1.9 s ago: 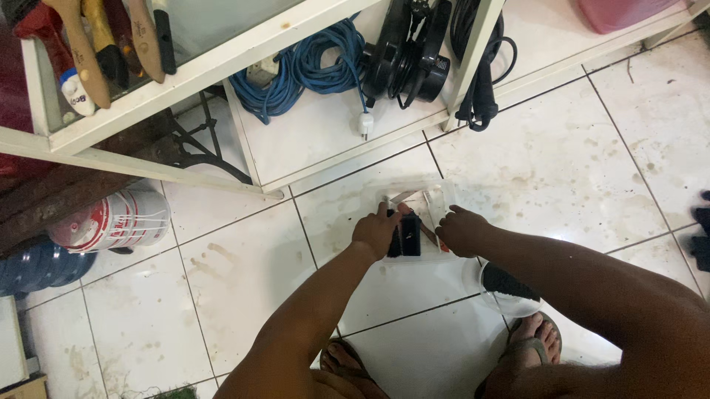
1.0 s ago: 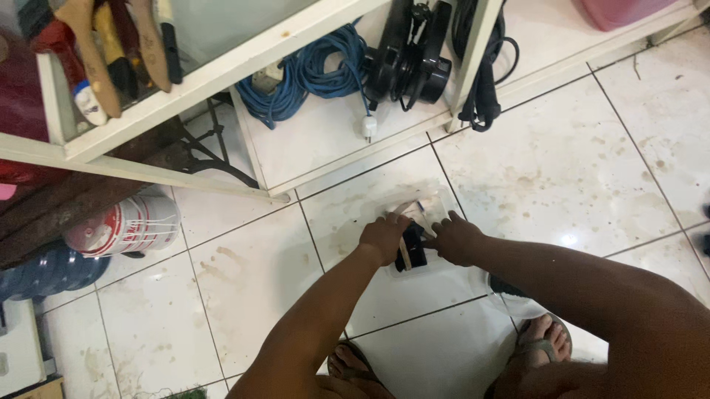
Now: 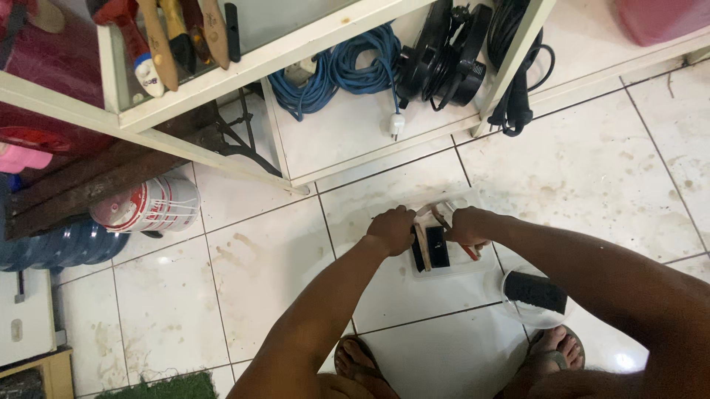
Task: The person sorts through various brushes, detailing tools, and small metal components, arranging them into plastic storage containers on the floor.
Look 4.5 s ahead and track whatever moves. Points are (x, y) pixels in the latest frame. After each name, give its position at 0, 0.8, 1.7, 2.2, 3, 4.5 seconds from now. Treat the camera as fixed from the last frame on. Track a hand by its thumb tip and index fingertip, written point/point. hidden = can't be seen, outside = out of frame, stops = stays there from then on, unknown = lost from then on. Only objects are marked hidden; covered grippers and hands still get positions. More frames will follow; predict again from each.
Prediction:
round brush with orange-tipped handle: (457, 237) (428, 208) outside outside outside hidden
left hand: (411, 235)/(411, 217) (415, 210)/(413, 205) (261, 60)/outside (211, 37)/outside (206, 44)/(183, 2) (429, 282)/(426, 247)
right hand: (444, 237)/(466, 247) (428, 213)/(427, 210) (257, 28)/(256, 2) outside outside (481, 268)/(471, 253)

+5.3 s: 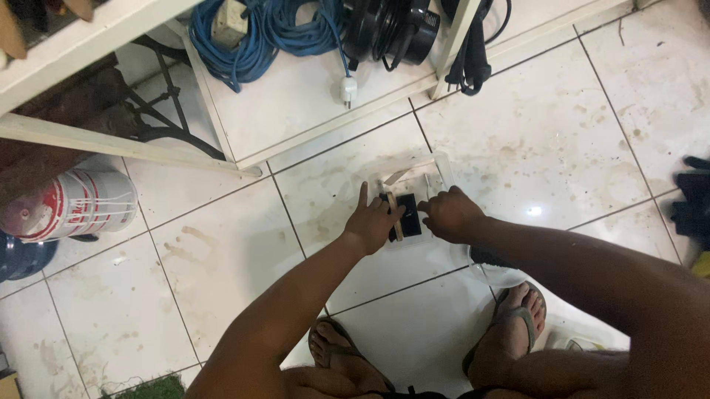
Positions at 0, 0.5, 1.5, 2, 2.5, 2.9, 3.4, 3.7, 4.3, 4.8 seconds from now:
wooden scrub brush: (394, 217) (392, 222) (386, 198) (373, 164) (359, 193) (343, 173) (342, 167) (322, 158) outside outside
dark blue block brush: (408, 215) (409, 224) (405, 211) (399, 178) (390, 196) (378, 189) (386, 162) (381, 142) outside outside
left hand: (390, 232)/(399, 209) (386, 219)/(388, 208) (385, 210)/(373, 192) (368, 176)/(367, 155) (372, 177)/(380, 180) (386, 177)/(364, 153) (368, 175)/(336, 147) (349, 159)/(311, 133) outside outside
right hand: (426, 218)/(425, 212) (422, 218)/(405, 208) (409, 218)/(405, 199) (397, 189)/(395, 158) (402, 214)/(379, 200) (392, 206)/(400, 175) (398, 183)/(388, 164) (407, 156)/(385, 141) outside outside

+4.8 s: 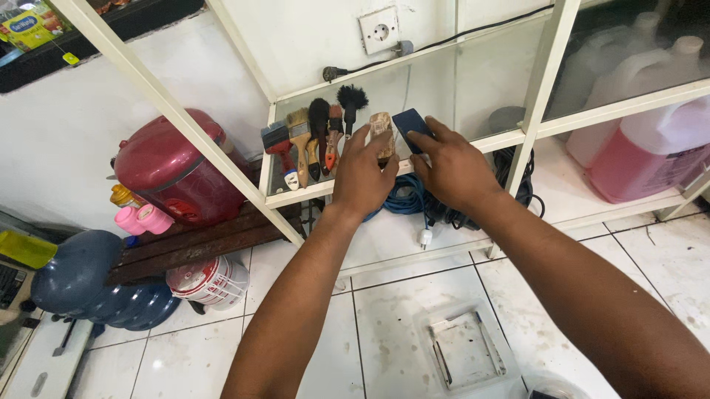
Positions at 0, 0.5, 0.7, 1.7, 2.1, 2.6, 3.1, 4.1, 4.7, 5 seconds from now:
wooden scrub brush: (382, 135) (372, 115) (369, 116) hidden hidden hidden hidden hidden (375, 124) (375, 124)
dark blue block brush: (412, 130) (395, 113) (392, 113) hidden hidden hidden hidden hidden (396, 116) (396, 116)
pair of white toothbrushes: (487, 340) (487, 340) (487, 340) (487, 340) (487, 340) (487, 340) (477, 311) (471, 325) (475, 289) (479, 262)
left hand: (393, 154)/(386, 130) (391, 135)/(388, 123) (387, 135)/(386, 126) (448, 255)/(449, 220) (453, 343)/(452, 345) (450, 361)/(450, 363) (451, 361)/(448, 348) (466, 340)/(464, 341) (462, 299)/(460, 299) (460, 273)/(456, 271)
right hand: (418, 156)/(407, 133) (405, 138)/(394, 124) (403, 134)/(391, 124) (450, 242)/(449, 230) (483, 348)/(485, 346) (492, 359)/(492, 359) (495, 362)/(486, 344) (473, 357)/(473, 350) (461, 314)/(465, 310) (459, 290)/(464, 285)

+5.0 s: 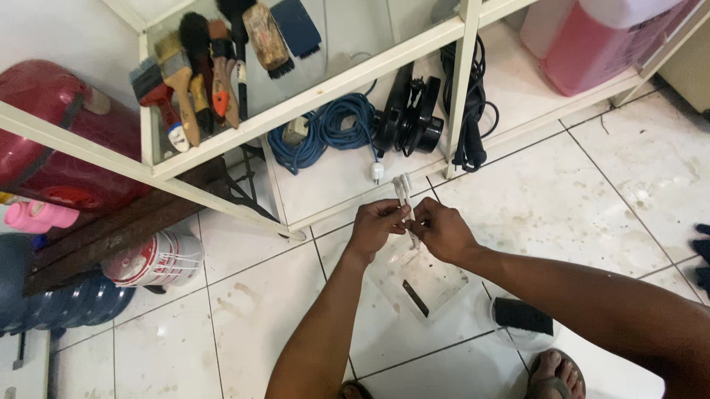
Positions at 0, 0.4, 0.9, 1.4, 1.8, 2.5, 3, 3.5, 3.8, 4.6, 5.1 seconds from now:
wooden scrub brush: (267, 39) (267, 39) (267, 39) (267, 39) (263, 37) (293, 12) (288, 14) (289, 16) (293, 9) (298, 24) (306, 24)
dark blue block brush: (295, 27) (295, 27) (295, 27) (295, 27) (295, 27) outside outside outside outside (331, 7) (331, 7)
pair of white toothbrushes: (406, 207) (371, 142) (302, 89) (244, 86) (242, 70) (272, 60) (278, 62) (286, 56) (276, 40) (279, 51) (284, 53)
left hand: (409, 208)/(406, 205) (377, 153)/(378, 146) (322, 103)/(328, 98) (265, 83)/(267, 86) (247, 69)/(224, 58) (284, 59)/(269, 44) (287, 61)/(279, 54) (294, 53)/(279, 48) (284, 38)/(273, 39) (288, 52)/(288, 55) (299, 56)/(290, 58)
right hand: (409, 226)/(414, 220) (391, 171)/(382, 144) (330, 137)/(328, 111) (269, 107)/(274, 92) (273, 83)/(250, 52) (312, 52)/(290, 32) (305, 51)/(287, 34) (308, 49)/(288, 34) (310, 39)/(295, 32) (314, 68)/(304, 37) (320, 74)/(309, 41)

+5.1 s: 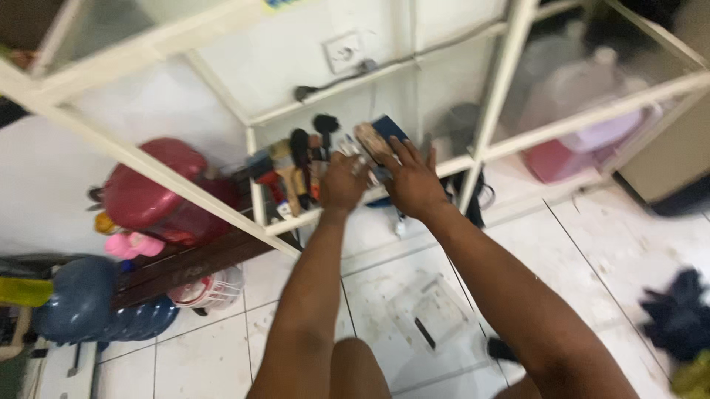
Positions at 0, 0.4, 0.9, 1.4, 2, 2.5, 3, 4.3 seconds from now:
clear square plastic container: (432, 310) (432, 310) (432, 310) (432, 310) (445, 334) (441, 321) (462, 320) (462, 320)
dark metal cutter blade: (425, 332) (425, 332) (425, 332) (427, 329) (425, 345) (465, 326) (465, 326) (447, 305)
silver metal cutter blade: hidden hidden (430, 281) (430, 281) (430, 281) (430, 281) (430, 282) (440, 299)
left hand: (368, 161)/(358, 157) (371, 158)/(357, 152) (431, 263)/(429, 260) (411, 339)/(417, 332) (411, 351)/(416, 351) (418, 353)/(417, 354) (427, 290)/(425, 291) (438, 303)/(440, 300)
right hand: (385, 180)/(379, 158) (405, 217)/(400, 195) (444, 277)/(444, 268) (437, 343)/(438, 338) (432, 356)/(436, 357) (461, 332)/(463, 335) (466, 335)/(467, 337) (448, 307)/(447, 308)

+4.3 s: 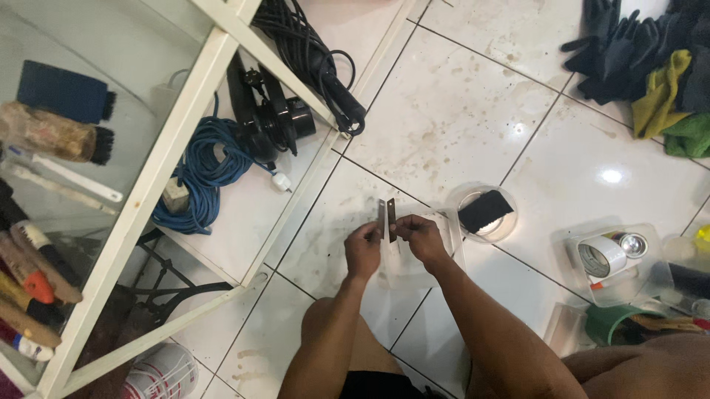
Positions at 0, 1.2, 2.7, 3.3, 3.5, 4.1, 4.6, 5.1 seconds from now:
clear square plastic container: (417, 246) (417, 241) (486, 174) (514, 165) stops
round plastic tub with black sponge: (485, 213) (486, 211) (508, 168) stops
dark metal cutter blade: (392, 219) (421, 237) hidden hidden hidden hidden hidden hidden
silver metal cutter blade: (382, 218) (426, 244) hidden hidden hidden hidden hidden hidden
small clear tray with tape roll and tin: (608, 256) (608, 256) (608, 256) (608, 256) (618, 258) (578, 253) (486, 248) (415, 245)
left hand: (380, 230)/(381, 224) (391, 260)/(382, 248) (448, 190)/(440, 174) (478, 191)/(475, 173) (503, 207)/(506, 191) (502, 257)/(500, 246) (458, 263)/(457, 242) (404, 277)/(391, 249)
right hand: (392, 226)/(393, 226) (500, 226)/(526, 232) (529, 213)/(526, 200) (561, 201)/(570, 185) (577, 238)/(586, 234) (550, 278)/(551, 276) (480, 288)/(475, 285) (436, 286)/(429, 274)

